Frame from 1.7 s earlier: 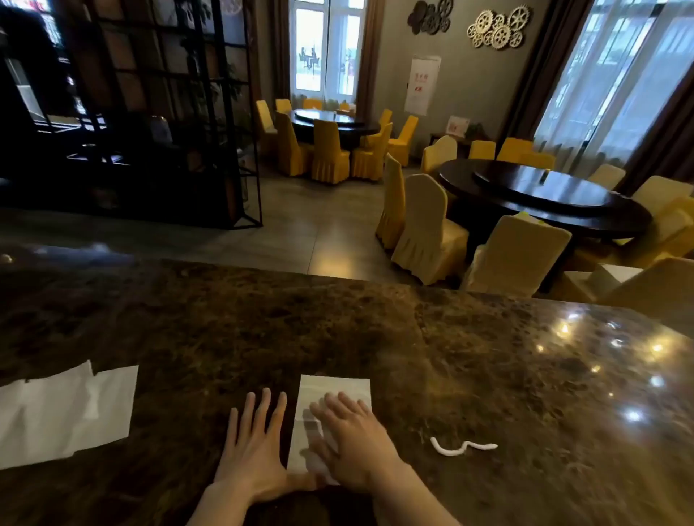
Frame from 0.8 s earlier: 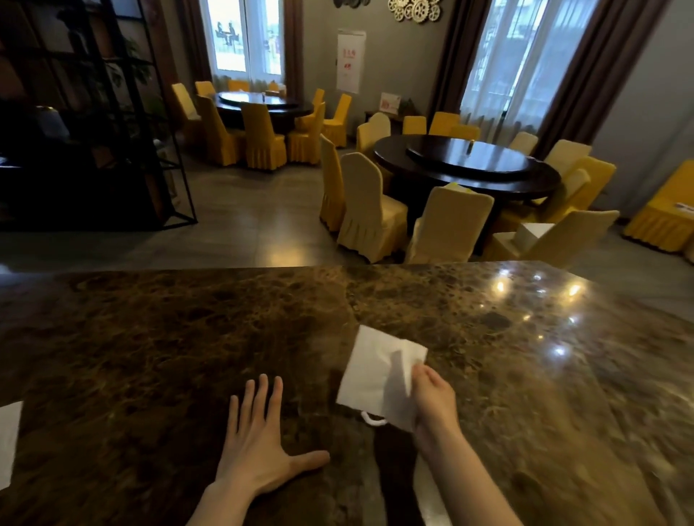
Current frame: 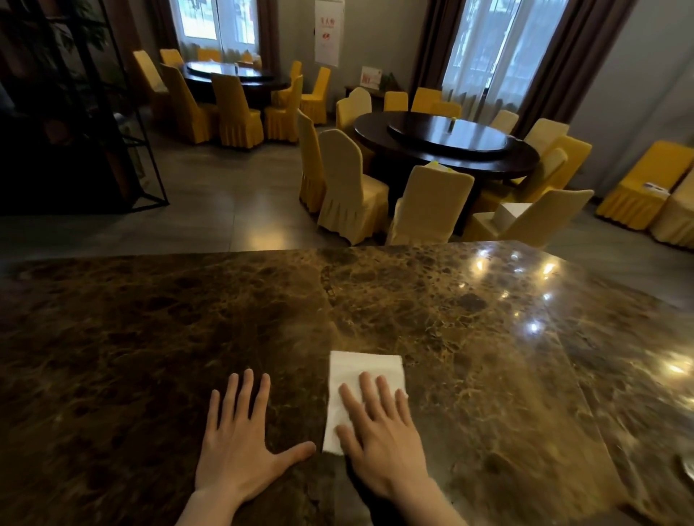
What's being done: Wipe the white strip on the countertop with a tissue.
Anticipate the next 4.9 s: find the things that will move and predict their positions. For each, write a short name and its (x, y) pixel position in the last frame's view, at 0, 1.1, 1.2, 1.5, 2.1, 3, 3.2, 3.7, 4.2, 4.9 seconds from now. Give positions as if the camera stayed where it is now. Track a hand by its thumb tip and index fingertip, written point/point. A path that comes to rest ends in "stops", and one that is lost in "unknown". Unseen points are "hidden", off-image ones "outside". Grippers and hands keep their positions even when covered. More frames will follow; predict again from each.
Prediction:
white paper tissue: (364, 398) (396, 379) (367, 385) (423, 385) (366, 393) (436, 380) (421, 379) (454, 381) (350, 393) (351, 394)
left hand: (312, 442)/(261, 371) (318, 441)/(263, 369) (317, 440)/(263, 369) (319, 441)/(265, 369) (320, 441)/(268, 369) (322, 437)/(265, 366) (321, 436)/(264, 366) (321, 436)/(266, 367) (323, 449)/(269, 400) (321, 446)/(268, 399)
right hand: (343, 421)/(347, 380) (374, 403)/(382, 374) (343, 415)/(349, 383) (410, 402)/(414, 373) (350, 422)/(353, 394) (411, 393)/(426, 365) (386, 397)/(399, 370) (435, 389)/(435, 370) (340, 429)/(328, 407) (344, 440)/(324, 401)

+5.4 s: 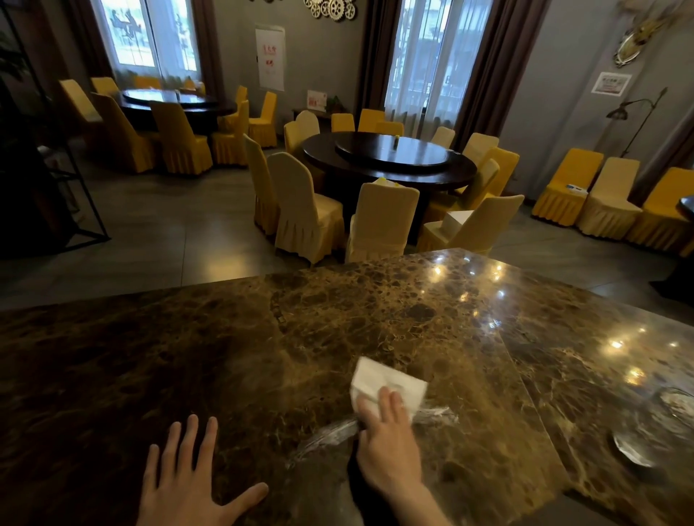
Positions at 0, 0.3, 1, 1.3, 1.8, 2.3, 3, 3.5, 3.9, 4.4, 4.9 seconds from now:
white paper tissue: (387, 393) (324, 414) (319, 417) (458, 396) (327, 410) (350, 400) (359, 405) (433, 391) (294, 436) (397, 402) (456, 411)
left hand: (268, 479)/(207, 411) (267, 481)/(210, 412) (271, 483)/(218, 432) (272, 478)/(212, 410) (271, 478)/(210, 411) stops
right hand: (364, 422)/(360, 388) (331, 456)/(309, 420) (321, 478)/(302, 438) (437, 414)/(438, 385) (329, 462)/(315, 421) (342, 463)/(331, 430) (342, 448)/(340, 407) (414, 418)/(417, 393) (300, 492)/(284, 452) (387, 440)/(374, 418) (481, 398)/(469, 416)

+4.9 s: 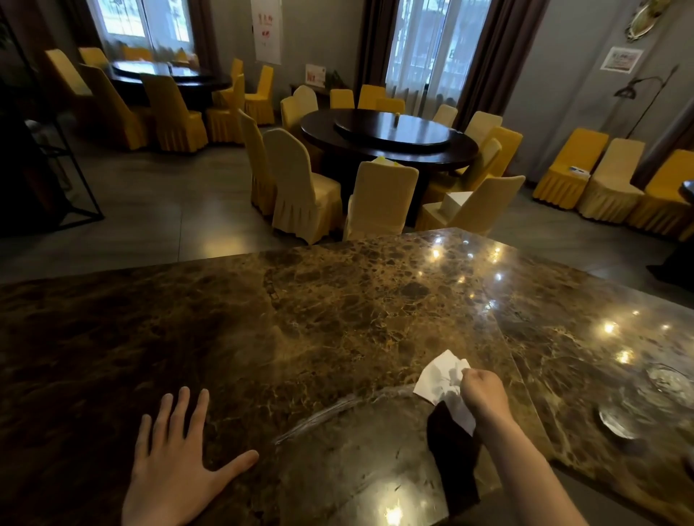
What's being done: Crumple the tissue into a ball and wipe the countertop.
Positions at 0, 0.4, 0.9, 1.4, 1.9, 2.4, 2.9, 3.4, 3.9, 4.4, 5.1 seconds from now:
white paper tissue: (446, 385) (434, 369) (440, 365) (368, 385) (374, 385) (437, 368) (442, 369) (394, 377) (316, 404) (326, 390) (259, 441)
left hand: (255, 449)/(198, 385) (256, 448)/(199, 384) (257, 447)/(200, 383) (258, 445)/(200, 383) (259, 446)/(201, 383) (259, 446)/(198, 385) (258, 446)/(201, 383) (256, 448)/(200, 383) (256, 450)/(197, 386) (257, 465)/(194, 387) (257, 468)/(194, 387)
right hand: (470, 373)/(458, 390) (434, 390)/(425, 365) (439, 387)/(438, 371) (363, 406)/(360, 377) (366, 398)/(366, 393) (434, 384)/(428, 385) (444, 379)/(447, 388) (391, 381)/(395, 361) (314, 434)/(319, 433) (329, 406)/(328, 411) (264, 482)/(270, 465)

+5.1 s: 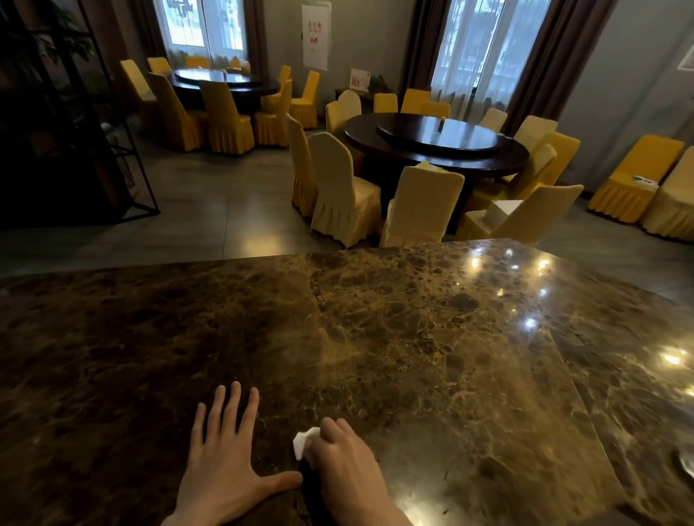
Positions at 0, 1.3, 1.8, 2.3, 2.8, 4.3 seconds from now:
white paper tissue: (306, 442) (324, 446) (344, 424) (315, 425) (460, 389) (392, 386)
left hand: (305, 471)/(247, 382) (302, 472)/(250, 384) (292, 450)/(251, 384) (298, 455)/(250, 383) stops
right hand: (309, 485)/(316, 469) (328, 472)/(324, 461) (344, 453)/(344, 447) (317, 448)/(312, 440) (462, 413)/(455, 400) (400, 413)/(393, 405)

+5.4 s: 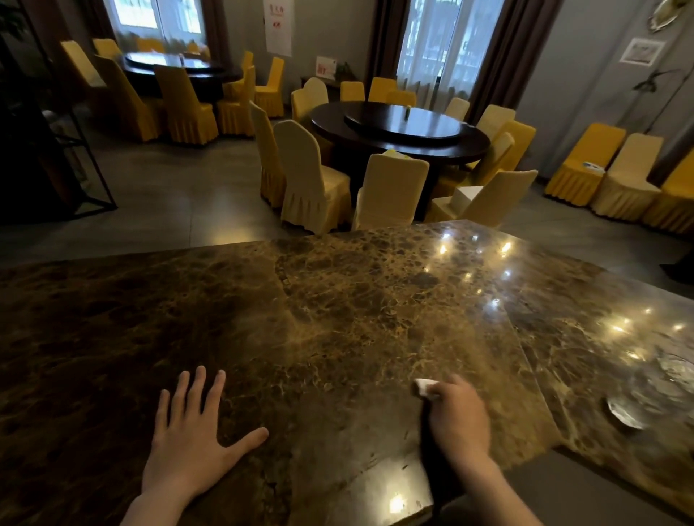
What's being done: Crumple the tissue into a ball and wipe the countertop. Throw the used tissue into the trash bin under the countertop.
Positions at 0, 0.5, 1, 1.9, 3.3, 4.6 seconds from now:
white paper tissue: (426, 387) (332, 402) (288, 395) (351, 376) (349, 428) hidden
left hand: (264, 427)/(215, 366) (266, 426)/(216, 365) (265, 426)/(215, 365) (266, 425)/(215, 365) (268, 425)/(223, 367) (309, 473)/(263, 406)
right hand: (436, 402)/(428, 402) (332, 425)/(333, 420) (287, 418)/(286, 414) (362, 366)/(362, 372) (356, 424)/(346, 429) outside

